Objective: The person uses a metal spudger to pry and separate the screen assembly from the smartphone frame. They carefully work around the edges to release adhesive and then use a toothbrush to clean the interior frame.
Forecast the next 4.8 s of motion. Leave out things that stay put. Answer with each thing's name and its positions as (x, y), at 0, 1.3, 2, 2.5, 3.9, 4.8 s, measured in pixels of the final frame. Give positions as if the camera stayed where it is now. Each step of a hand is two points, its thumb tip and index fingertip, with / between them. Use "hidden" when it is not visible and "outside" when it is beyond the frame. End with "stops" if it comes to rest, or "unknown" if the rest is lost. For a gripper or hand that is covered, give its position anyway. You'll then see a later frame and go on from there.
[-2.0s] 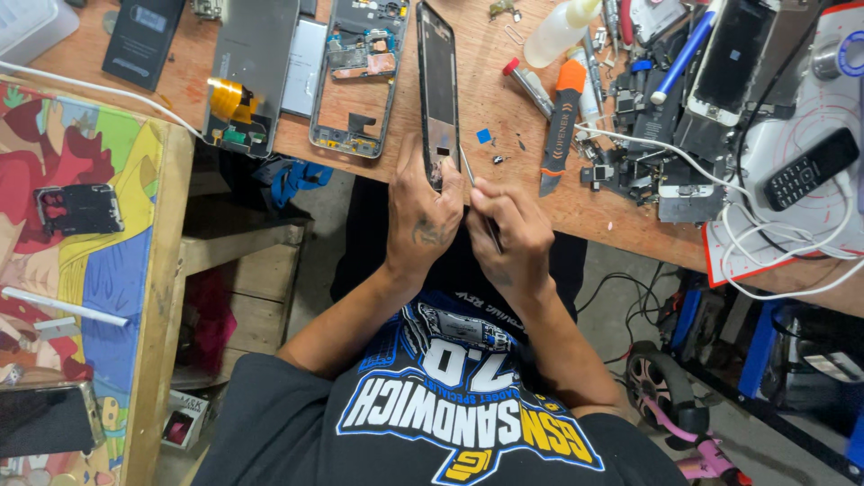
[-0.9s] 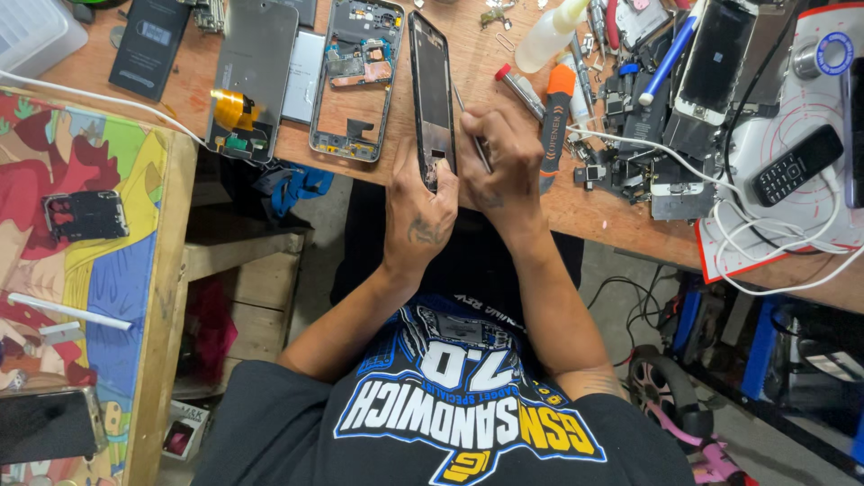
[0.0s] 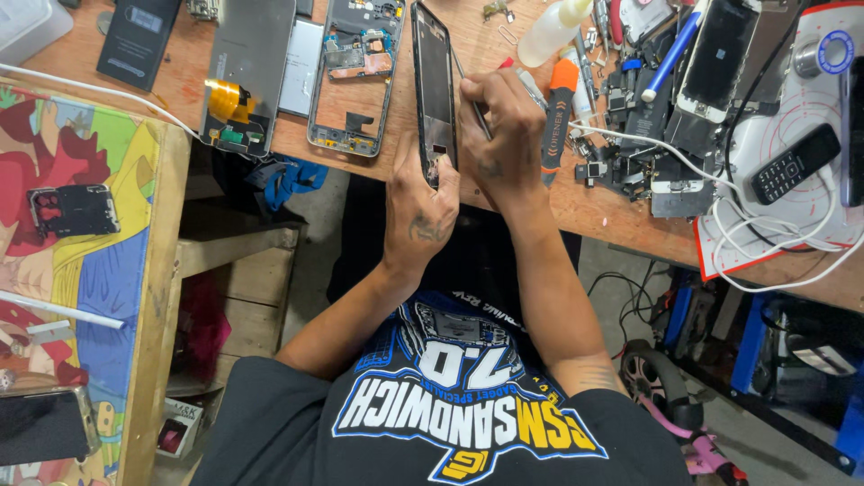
black phone frame with silver plate: (435, 92) (414, 148) (380, 149) (382, 109) (379, 91) (379, 94)
metal tweezers: (473, 100) (482, 144) (488, 174) (491, 176) (480, 161) (477, 152)
left hand: (444, 160)/(444, 148) (411, 197)/(420, 193) (362, 177)/(372, 154) (390, 127)/(367, 116) (389, 96)/(342, 39) (388, 94)/(338, 45)
right hand: (466, 93)/(470, 89) (475, 142)/(481, 136) (480, 172)/(490, 174) (483, 173)/(492, 170) (472, 159)/(480, 154) (469, 146)/(477, 144)

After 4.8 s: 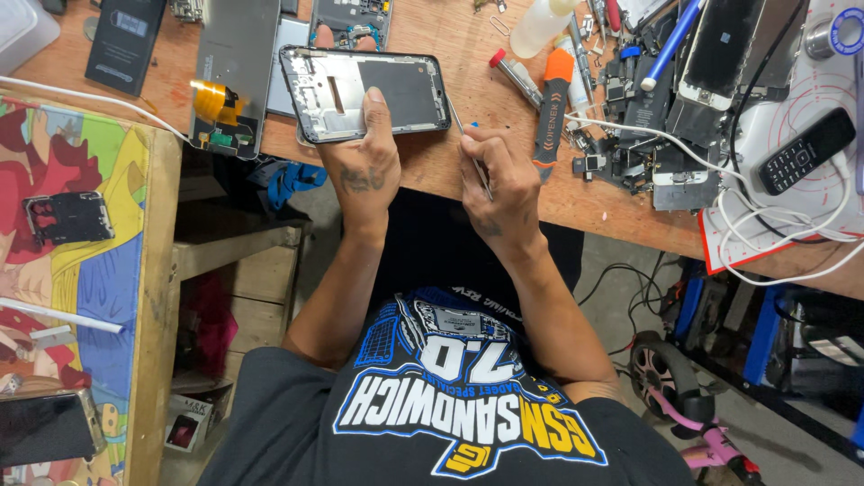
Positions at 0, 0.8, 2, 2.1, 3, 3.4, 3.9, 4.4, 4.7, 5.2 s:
black phone frame with silver plate: (366, 94) (363, 94) (366, 111) (365, 111) (403, 65) (405, 61) (403, 58) (411, 74) (419, 75) (420, 76)
metal tweezers: (470, 150) (482, 118) (472, 156) (470, 148) (475, 182) (469, 164) (472, 175) (468, 158) (472, 162) (467, 140)
left hand: (376, 94)/(322, 46) (373, 97)/(326, 51) (374, 114)/(327, 63) (376, 113)/(333, 61) (397, 74)/(360, 15) (399, 78)/(359, 14) (399, 75)/(363, 13) (404, 90)/(371, 8) (419, 106)/(386, 26) (414, 115)/(395, 37)
right hand: (461, 144)/(469, 142) (473, 124)/(483, 122) (461, 147)/(469, 147) (465, 148)/(471, 145) (468, 178)/(477, 177) (461, 162)/(469, 160) (464, 172)/(475, 171) (461, 157)/(469, 156) (464, 159)/(473, 158) (461, 134)/(468, 129)

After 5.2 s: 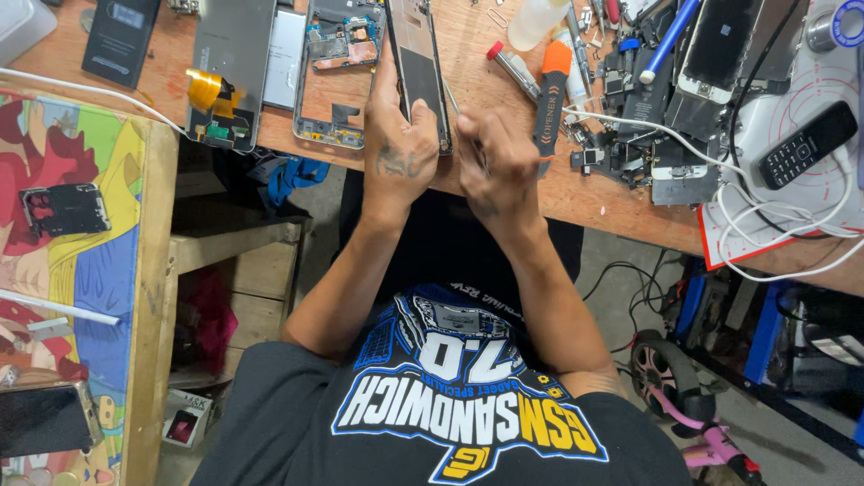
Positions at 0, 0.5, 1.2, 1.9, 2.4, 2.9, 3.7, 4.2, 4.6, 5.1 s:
black phone frame with silver plate: (420, 68) (419, 71) (431, 123) (431, 131) stops
metal tweezers: (467, 132) (471, 145) (475, 114) (481, 153) (482, 151) (479, 147) (480, 146) (481, 146) (476, 128) (480, 134)
left hand: (415, 107)/(395, 27) (417, 106)/(394, 24) (432, 167)/(420, 97) (428, 171)/(418, 105) (427, 172)/(419, 107) (427, 169)/(421, 111) stops
right hand: (461, 126)/(468, 121) (463, 141)/(470, 138) (471, 113)/(480, 115) (476, 148)/(480, 143) (475, 150)/(485, 148) (473, 147)/(485, 148) (476, 142)/(484, 144) (476, 142)/(483, 146) (471, 123)/(476, 125) (477, 127)/(481, 131)

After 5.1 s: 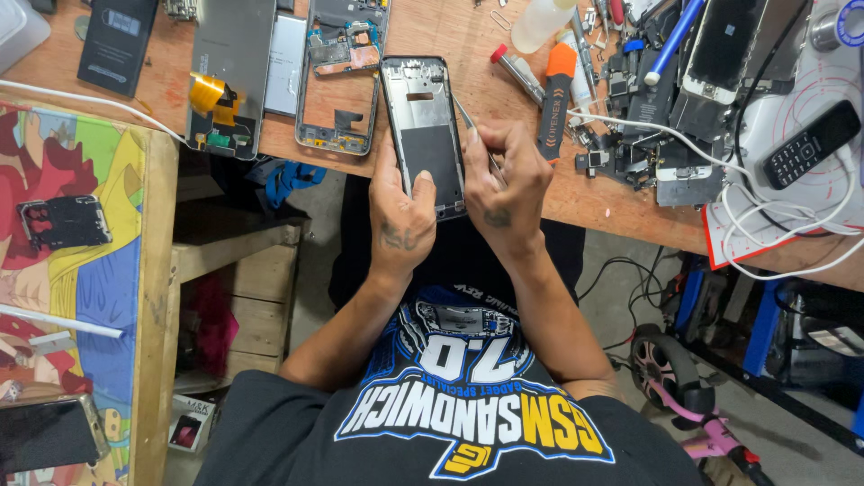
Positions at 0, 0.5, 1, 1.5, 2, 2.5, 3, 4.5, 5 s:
black phone frame with silver plate: (424, 136) (425, 139) (421, 138) (422, 139) (421, 139) (421, 139) (423, 141) (440, 202) (448, 223)
metal tweezers: (479, 139) (482, 138) (478, 128) (478, 143) (477, 143) (477, 146) (473, 125) (518, 162) (519, 159)
left hand: (424, 175)/(420, 122) (423, 175)/(419, 124) (422, 175)/(414, 121) (424, 175)/(417, 123) (422, 178)/(418, 126) (422, 177)/(418, 126) (423, 179)/(418, 129) (464, 144)/(448, 131) (469, 170)/(455, 148)
right hand: (476, 131)/(481, 136) (481, 126)/(484, 132) (476, 116)/(482, 124) (474, 133)/(479, 142) (471, 139)/(477, 144) (470, 142)/(479, 147) (463, 120)/(472, 125) (481, 183)/(508, 167) (497, 186)/(513, 158)

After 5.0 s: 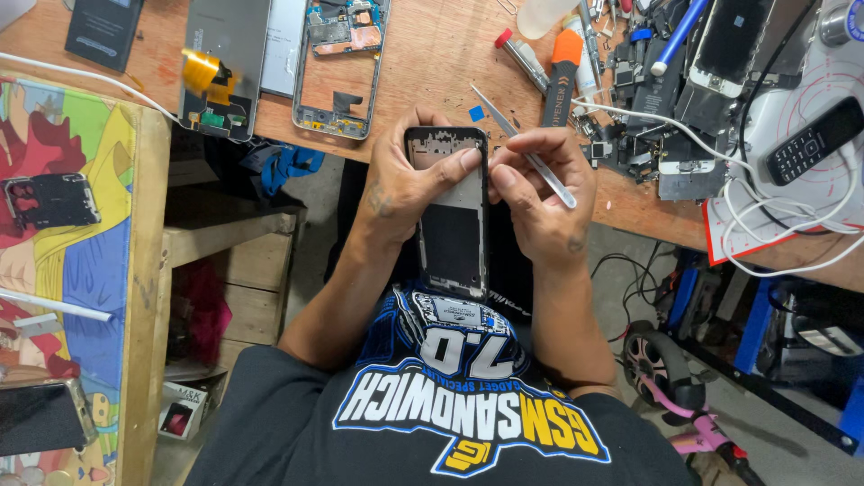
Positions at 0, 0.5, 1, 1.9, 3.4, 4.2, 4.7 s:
black phone frame with silver plate: (450, 211) (461, 233) (450, 233) (454, 240) (445, 227) (445, 214) (447, 189)
metal tweezers: (524, 146) (521, 148) (514, 144) (509, 159) (509, 143) (511, 142) (530, 145)
left hand: (473, 156)/(458, 133) (471, 160)/(478, 147) (467, 166)/(453, 144) (482, 177)/(466, 160) (457, 177)/(433, 154) (454, 161)/(430, 140) (438, 136)/(422, 102)
right hand: (501, 174)/(517, 145) (499, 182)/(520, 149) (507, 150)/(506, 135) (507, 165)/(510, 153) (481, 153)/(489, 143) (483, 141)/(497, 144) (522, 156)/(527, 119)

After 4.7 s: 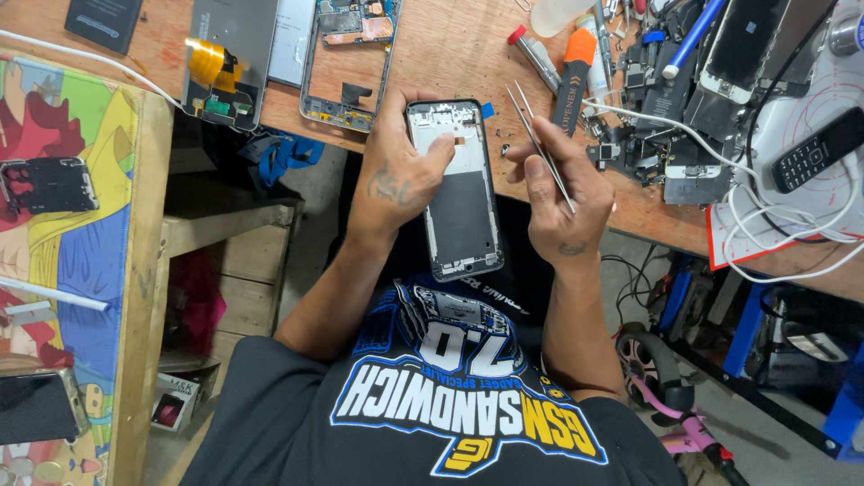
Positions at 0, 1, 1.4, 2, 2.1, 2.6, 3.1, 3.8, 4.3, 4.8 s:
black phone frame with silver plate: (455, 189) (455, 191) (455, 191) (450, 205) (450, 213) (462, 223) (462, 225) (455, 226) (455, 225) (472, 204)
metal tweezers: (543, 149) (515, 164) (508, 167) (552, 145) (543, 141) (538, 134) (519, 136) (555, 137) (552, 140) (537, 151)
left hand: (449, 135)/(434, 100) (447, 140)/(435, 109) (443, 140)/(434, 107) (443, 149)/(446, 119) (445, 153)/(450, 119) (462, 173)/(463, 131) (460, 177)/(459, 135) (450, 170)/(454, 136) (449, 170)/(456, 136) (417, 152)/(437, 93)
right hand: (534, 159)/(541, 122) (513, 157)/(506, 139) (503, 157)/(501, 139) (540, 152)/(537, 127) (517, 155)/(528, 133) (493, 147)/(516, 123) (495, 140)/(504, 132) (525, 143)/(542, 131) (537, 141)/(536, 130) (508, 177)/(532, 144)

